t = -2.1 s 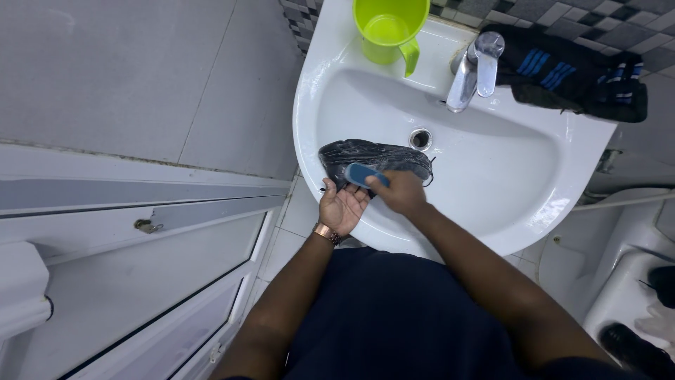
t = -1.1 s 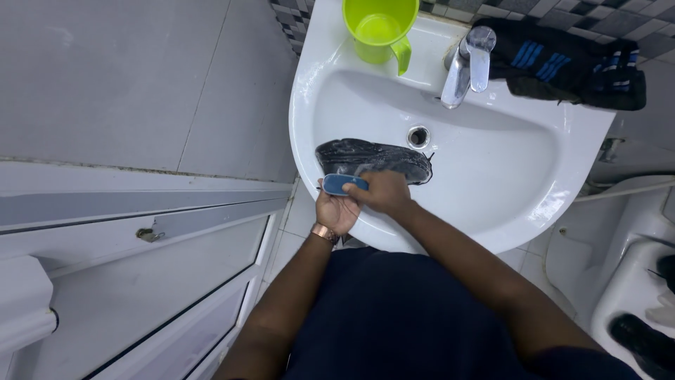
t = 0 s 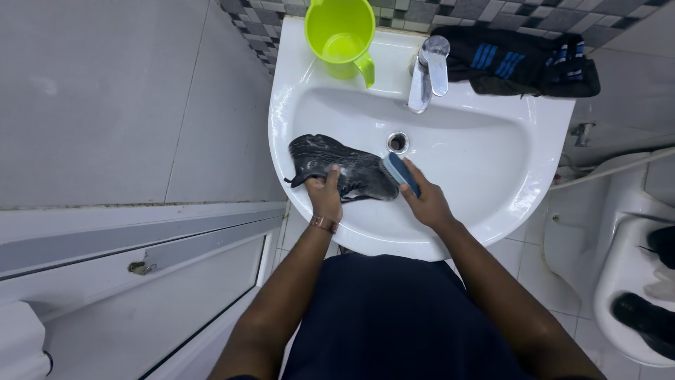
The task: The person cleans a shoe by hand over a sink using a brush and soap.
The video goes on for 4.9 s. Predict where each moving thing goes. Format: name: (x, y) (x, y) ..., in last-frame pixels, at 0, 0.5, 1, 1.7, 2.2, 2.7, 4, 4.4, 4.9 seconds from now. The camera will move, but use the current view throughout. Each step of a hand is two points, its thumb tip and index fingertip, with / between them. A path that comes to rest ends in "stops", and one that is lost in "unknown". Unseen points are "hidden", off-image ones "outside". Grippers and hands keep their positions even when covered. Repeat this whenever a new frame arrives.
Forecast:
black soapy sneaker: (342, 169) (330, 186) (321, 190) (320, 178) (324, 181) (327, 180) stops
blue scrub brush: (402, 174) (365, 182) (353, 174) (336, 181) (371, 168) (357, 182) (353, 182) (349, 179) (354, 176)
left hand: (332, 168)/(325, 171) (337, 184)/(349, 185) (300, 186)/(337, 174) (290, 171)/(329, 164) (304, 179)/(341, 172) (308, 178)/(340, 170) (314, 182)/(346, 176) (311, 179)/(342, 172) (319, 181)/(345, 174)
right hand: (403, 184)/(408, 161) (371, 193)/(362, 167) (359, 185)/(344, 170) (340, 196)/(331, 170) (364, 182)/(360, 156) (357, 187)/(358, 158) (348, 193)/(344, 164) (348, 194)/(343, 165) (354, 187)/(349, 160)

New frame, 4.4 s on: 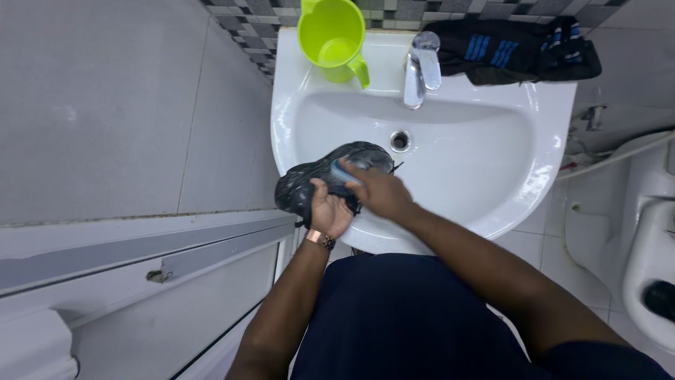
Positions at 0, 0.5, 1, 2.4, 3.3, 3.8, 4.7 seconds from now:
black soapy sneaker: (332, 177) (334, 178) (333, 180) (334, 178) (336, 171) (342, 163) (336, 174)
blue scrub brush: (349, 174) (354, 171) (370, 160) (357, 159) (369, 152) (351, 166) (410, 154)
left hand: (314, 178)/(344, 169) (321, 180)/(347, 171) (319, 178)/(352, 171) (311, 179)/(347, 167) (317, 178)/(348, 169) (309, 173)/(343, 162) (339, 186)/(340, 176)
right hand: (349, 189)/(343, 162) (355, 182)/(348, 156) (362, 172)/(359, 146) (362, 168)/(362, 142) (368, 166)/(369, 138) (353, 180)/(350, 150) (398, 153)/(412, 133)

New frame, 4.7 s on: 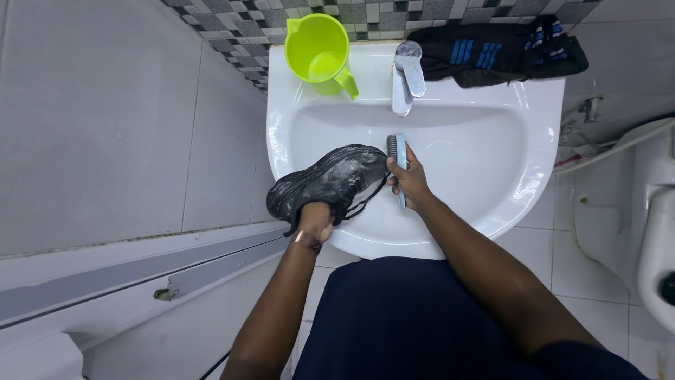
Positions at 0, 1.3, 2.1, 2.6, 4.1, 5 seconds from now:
black soapy sneaker: (329, 185) (344, 200) (342, 194) (343, 193) (354, 191) (352, 190)
blue scrub brush: (400, 160) (348, 182) (362, 156) (370, 160) (380, 168) (372, 189)
left hand: (332, 196)/(334, 186) (352, 201)/(325, 197) (344, 194)/(323, 196) (352, 200)/(329, 192) (354, 196)/(339, 187) (353, 196)/(338, 185)
right hand: (387, 160)/(400, 140) (356, 188)/(358, 173) (361, 159)/(366, 138) (365, 159)/(379, 144) (373, 169)/(387, 165) (369, 184)/(367, 183)

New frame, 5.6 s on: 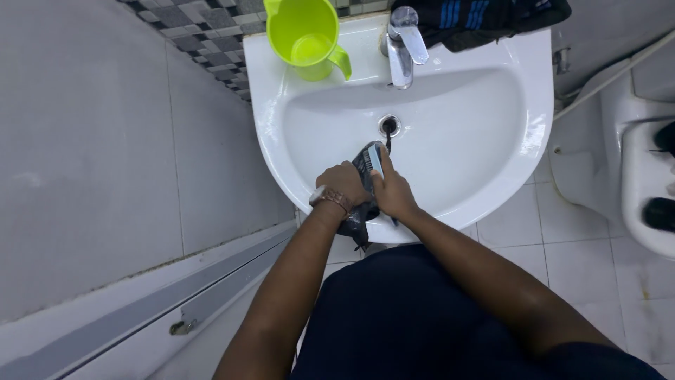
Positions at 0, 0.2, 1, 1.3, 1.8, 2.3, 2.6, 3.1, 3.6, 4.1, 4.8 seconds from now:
black soapy sneaker: (363, 190) (363, 191) (361, 188) (362, 193) (361, 187) (364, 189) (365, 186) (371, 178) (376, 170) (394, 157) (396, 127)
blue scrub brush: (376, 165) (380, 162) (356, 182) (370, 162) (352, 189) (382, 163) (376, 166) (392, 137) (401, 128) (429, 127) (479, 139)
left hand: (371, 200)/(347, 177) (373, 216)/(341, 166) (366, 211)/(344, 176) (368, 213)/(342, 178) (363, 211)/(347, 178) (363, 211)/(342, 178) (362, 211)/(342, 179) (363, 210)/(342, 179) (370, 206)/(347, 174) (385, 181)/(359, 147) (391, 114)/(379, 111)
right hand: (376, 170)/(388, 144) (378, 168)/(390, 140) (361, 190)/(359, 156) (369, 176)/(368, 144) (358, 201)/(352, 169) (382, 178)/(381, 147) (383, 176)/(384, 145) (388, 144)/(397, 119) (397, 137)/(406, 115) (423, 121)/(425, 111) (477, 131)/(473, 125)

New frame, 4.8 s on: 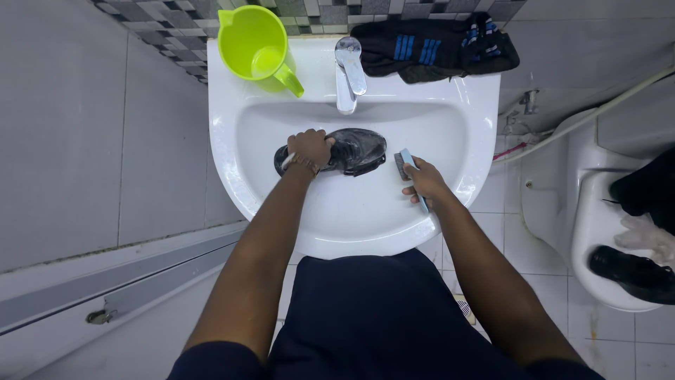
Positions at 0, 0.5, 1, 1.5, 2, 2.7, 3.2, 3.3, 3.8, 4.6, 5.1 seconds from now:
black soapy sneaker: (335, 152) (341, 162) (344, 169) (339, 172) (332, 178) (327, 174) (322, 174) (322, 173) (321, 169) stops
blue scrub brush: (409, 171) (407, 172) (360, 189) (342, 213) (334, 216) (327, 199) (330, 197) (334, 201) (321, 187) (334, 201) (316, 184)
left hand: (330, 140)/(321, 136) (333, 173)/(322, 173) (337, 214)/(325, 194) (328, 212)/(324, 194) (324, 212)/(323, 200) (322, 207)/(318, 192) (323, 206)/(321, 202) (323, 205)/(320, 201) stops
right hand: (405, 164)/(407, 158) (409, 170)/(406, 163) (360, 201)/(364, 173) (343, 233)/(340, 201) (335, 232)/(332, 200) (330, 214)/(326, 184) (335, 208)/(328, 179) (337, 211)/(329, 184) (329, 197)/(318, 171) (342, 210)/(327, 184) (322, 193)/(311, 168)

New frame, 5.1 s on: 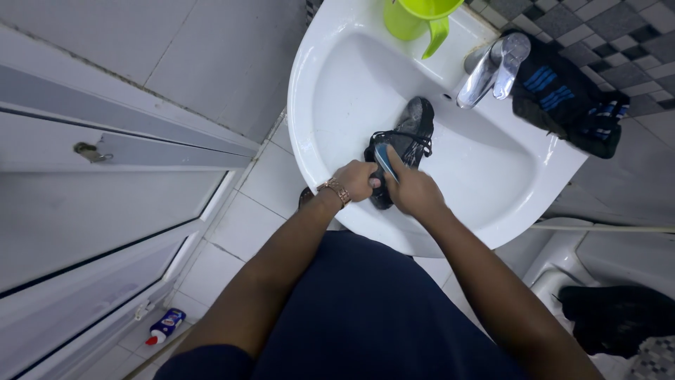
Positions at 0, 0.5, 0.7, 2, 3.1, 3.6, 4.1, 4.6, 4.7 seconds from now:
blue scrub brush: (387, 161) (388, 148) (393, 168) (382, 146) (403, 139) (395, 196) (406, 142) (384, 144) (383, 139)
right hand: (388, 173)/(393, 143) (386, 159)/(392, 131) (395, 180)/(399, 151) (383, 157)/(388, 132) (400, 154)/(409, 127) (395, 212)/(396, 182) (402, 154)/(414, 126) (382, 154)/(390, 128) (382, 149)/(388, 126)

